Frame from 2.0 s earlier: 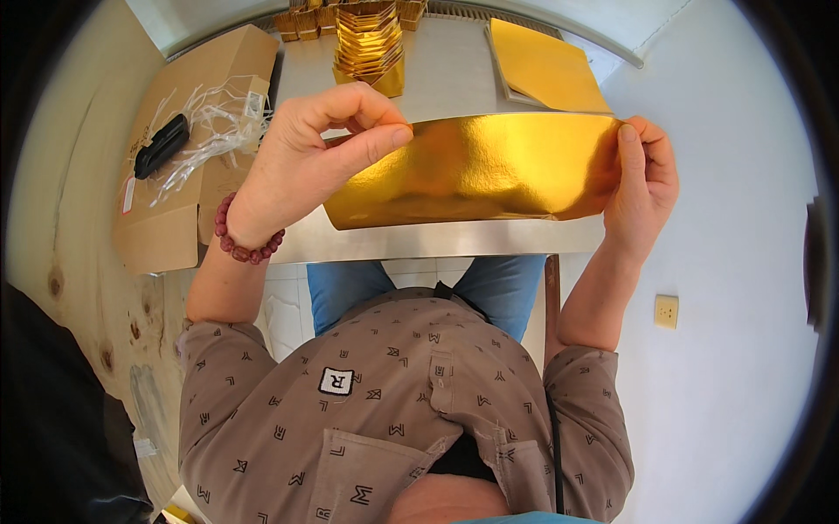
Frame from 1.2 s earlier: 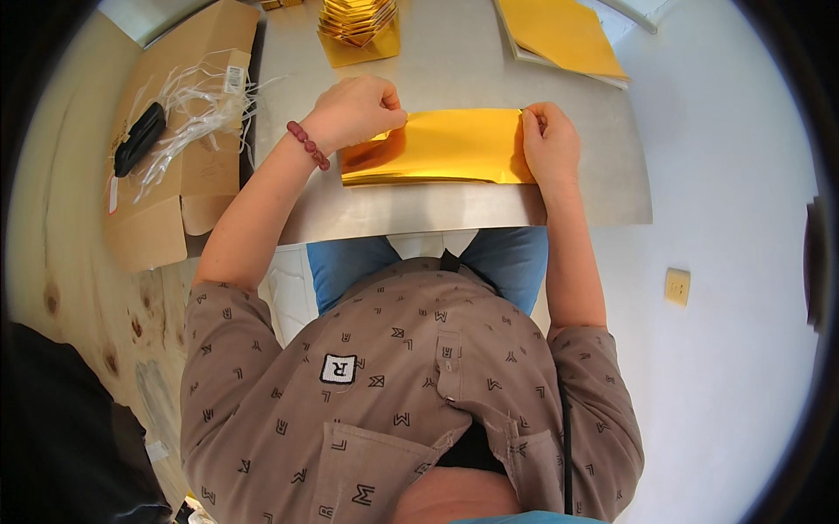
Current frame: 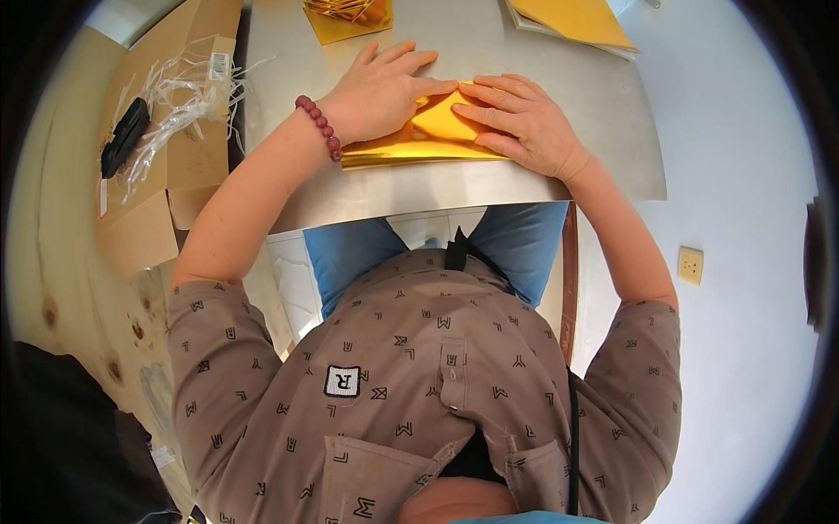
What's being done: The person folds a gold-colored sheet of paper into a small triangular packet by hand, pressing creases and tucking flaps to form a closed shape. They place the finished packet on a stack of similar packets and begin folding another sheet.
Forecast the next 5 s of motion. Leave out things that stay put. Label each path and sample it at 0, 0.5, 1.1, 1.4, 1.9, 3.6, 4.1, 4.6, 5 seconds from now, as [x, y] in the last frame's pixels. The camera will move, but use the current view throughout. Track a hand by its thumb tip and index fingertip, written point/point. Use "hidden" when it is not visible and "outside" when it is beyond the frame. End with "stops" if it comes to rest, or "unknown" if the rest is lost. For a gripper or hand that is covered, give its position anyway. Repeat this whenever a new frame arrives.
gold foil paper sheet: [437, 124] [435, 126] [433, 123] [431, 122] [441, 121] [442, 120] [439, 120] [439, 120] [471, 149]
left hand: [410, 95]/[447, 82] [434, 153]/[445, 79] [401, 160]/[442, 75] [395, 166]/[439, 75] [404, 173]/[444, 77] [406, 167]/[446, 74] [373, 171]/[400, 77] [351, 162]/[333, 67] [396, 196]/[398, 155]
right hand: [480, 134]/[462, 106] [478, 155]/[451, 121] [473, 144]/[446, 112] [477, 148]/[449, 107] [498, 142]/[469, 102] [464, 119]/[465, 79] [458, 120]/[462, 78] [459, 122]/[462, 81] [496, 141]/[486, 98]

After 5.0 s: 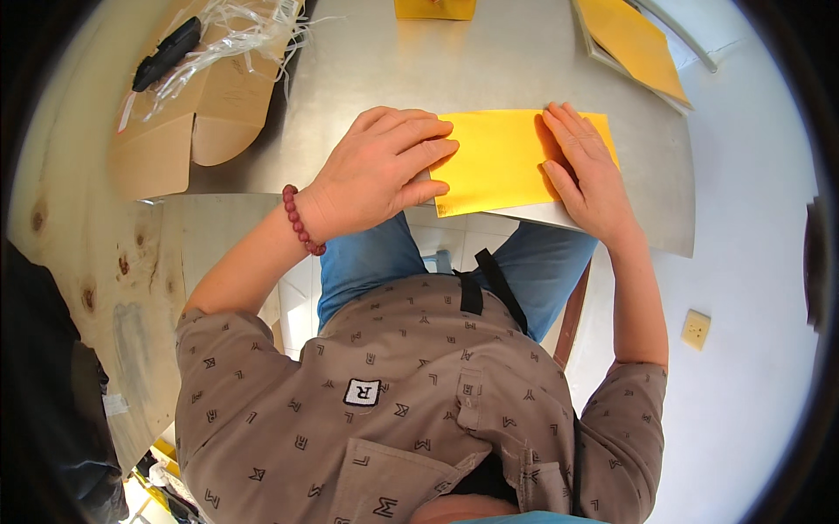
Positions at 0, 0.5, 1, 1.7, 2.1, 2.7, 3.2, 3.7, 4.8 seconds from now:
left hand: [438, 188]/[451, 146] [428, 194]/[445, 147] [421, 162]/[439, 119] [439, 218]/[468, 164] [438, 226]/[464, 166] [436, 231]/[466, 161] [448, 241]/[453, 147] [448, 236]/[452, 144] [461, 209]/[468, 144]
right hand: [549, 159]/[548, 114] [488, 215]/[490, 188] [522, 173]/[527, 158] [526, 166]/[519, 152] [531, 168]/[523, 153] [531, 168]/[523, 152] [525, 167]/[520, 152] [523, 166]/[521, 150] [521, 184]/[517, 147]

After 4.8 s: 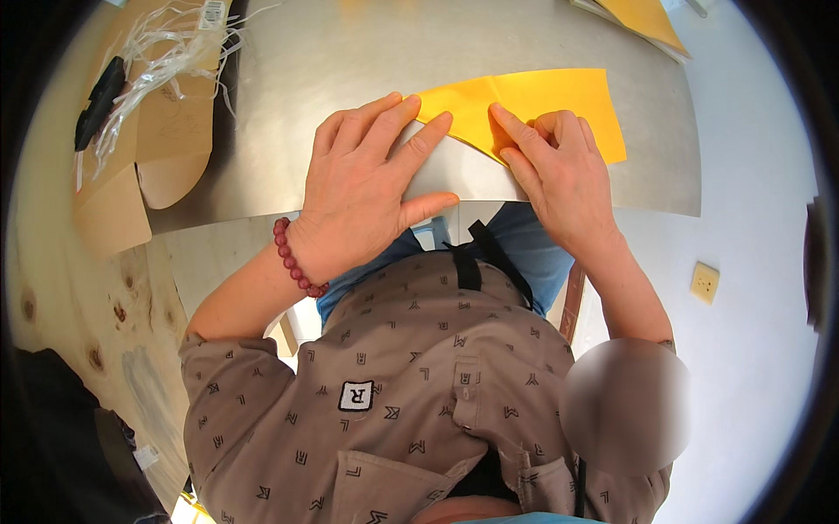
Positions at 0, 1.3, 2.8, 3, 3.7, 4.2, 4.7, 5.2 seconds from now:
gold foil paper sheet: [509, 115] [509, 115] [561, 103] [566, 109] [566, 124] [541, 146] [551, 130] [550, 128]
left hand: [444, 195]/[441, 121] [428, 190]/[422, 112] [616, 210]/[636, 184] [624, 224]/[647, 203] [464, 114]/[477, 84] [444, 168]/[454, 126] [461, 156]/[447, 125] [466, 124]/[451, 109]
right hand: [508, 156]/[499, 115] [555, 189]/[517, 162] [600, 99]/[576, 83] [588, 99]/[572, 86] [534, 141]/[551, 99] [518, 199]/[527, 141] [550, 160]/[553, 157] [552, 153]/[567, 162]

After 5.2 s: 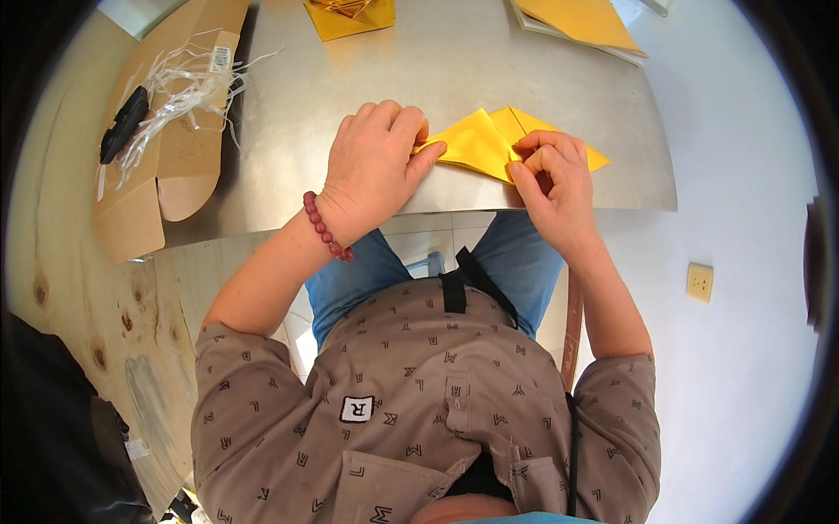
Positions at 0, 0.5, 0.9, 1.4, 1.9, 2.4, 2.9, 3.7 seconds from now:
left hand: [433, 149]/[419, 138] [445, 235]/[462, 180] [444, 249]/[453, 183] [448, 254]/[457, 180] [448, 253]/[456, 176] [444, 256]/[449, 168] [445, 248]/[442, 166] [447, 227]/[446, 157]
right hand: [515, 168]/[530, 174] [518, 171]/[531, 177] [526, 173]/[536, 179] [529, 175]/[539, 181] [529, 176]/[539, 180] [525, 179]/[534, 181] [523, 180]/[536, 183] [525, 178]/[498, 149]

